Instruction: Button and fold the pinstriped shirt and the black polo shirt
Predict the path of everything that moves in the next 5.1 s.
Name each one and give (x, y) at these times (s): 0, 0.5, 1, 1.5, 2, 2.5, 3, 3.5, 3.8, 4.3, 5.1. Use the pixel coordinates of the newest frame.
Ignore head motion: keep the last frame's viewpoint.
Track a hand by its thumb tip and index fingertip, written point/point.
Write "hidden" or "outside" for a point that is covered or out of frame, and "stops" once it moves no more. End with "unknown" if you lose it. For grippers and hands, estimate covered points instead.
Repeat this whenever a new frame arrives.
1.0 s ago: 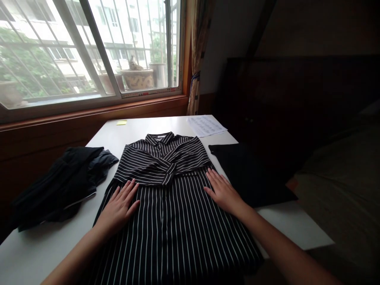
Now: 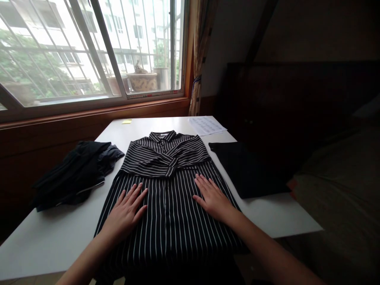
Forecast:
left hand: (145, 208)/(148, 190) (134, 211)/(137, 193) (139, 210)/(143, 193) (161, 208)/(163, 190) (141, 206)/(144, 189) (136, 206)/(138, 189) (134, 209)/(135, 191) (134, 209)/(135, 191) (134, 210)/(135, 191) (134, 210)/(135, 191) (114, 203)/(117, 191)
right hand: (194, 196)/(194, 179) (203, 199)/(201, 181) (203, 199)/(202, 181) (178, 204)/(177, 184) (198, 204)/(195, 186) (202, 204)/(198, 186) (203, 203)/(198, 186) (206, 199)/(201, 186) (208, 197)/(201, 186) (217, 191)/(215, 181) (236, 215)/(234, 197)

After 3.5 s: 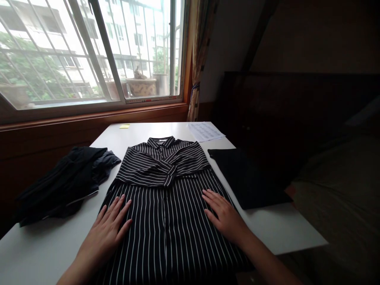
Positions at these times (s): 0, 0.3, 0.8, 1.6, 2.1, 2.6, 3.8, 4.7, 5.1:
black pinstriped shirt: (164, 198) (164, 198) (164, 198) (166, 198) (172, 199) (191, 201) (186, 203) (183, 193) (182, 190)
left hand: (129, 222)/(131, 201) (129, 222)/(131, 202) (129, 223)/(131, 201) (108, 215)/(112, 202) (108, 229)/(115, 220) (129, 209)/(134, 203) (129, 166)/(129, 162) (127, 155)/(125, 156) (133, 148)/(131, 147)
right hand: (207, 210)/(201, 196) (208, 209)/(201, 196) (218, 201)/(216, 191) (239, 228)/(235, 208) (251, 198)/(244, 186) (260, 178)/(254, 169) (240, 161)/(233, 157) (224, 148)/(222, 145) (221, 149)/(222, 147)

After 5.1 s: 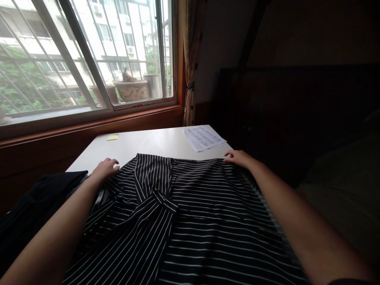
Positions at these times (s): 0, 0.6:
left hand: (120, 167)/(118, 164) (143, 155)/(139, 155)
right hand: (224, 160)/(225, 157) (232, 159)/(235, 160)

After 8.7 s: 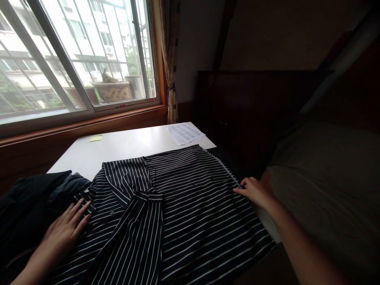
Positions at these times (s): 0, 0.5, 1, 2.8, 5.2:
right hand: (235, 189)/(241, 187) (234, 191)/(232, 176) (243, 188)/(239, 178) (282, 206)/(277, 211) unknown

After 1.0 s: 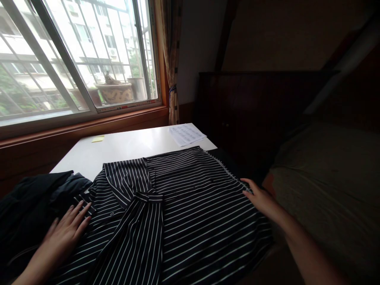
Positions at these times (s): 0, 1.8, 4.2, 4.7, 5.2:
black pinstriped shirt: (167, 209) (172, 209) hidden hidden (165, 218)
right hand: (244, 190)/(240, 180) (285, 211)/(279, 216) unknown

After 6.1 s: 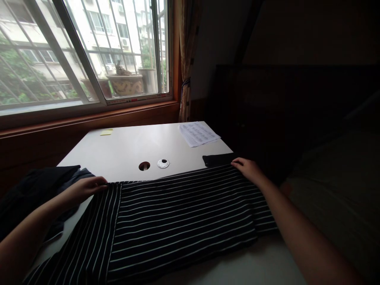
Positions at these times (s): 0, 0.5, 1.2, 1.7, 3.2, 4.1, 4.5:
left hand: (107, 186)/(107, 188) (111, 188)/(108, 189) (164, 200)/(167, 185) (141, 188)/(145, 176) (126, 234)/(133, 211) (134, 211)/(134, 192) (168, 197)/(165, 180)
right hand: (232, 163)/(231, 164) (230, 162)/(229, 163) (232, 166)/(229, 160) (209, 184)/(206, 172) (224, 180)/(221, 169) stops

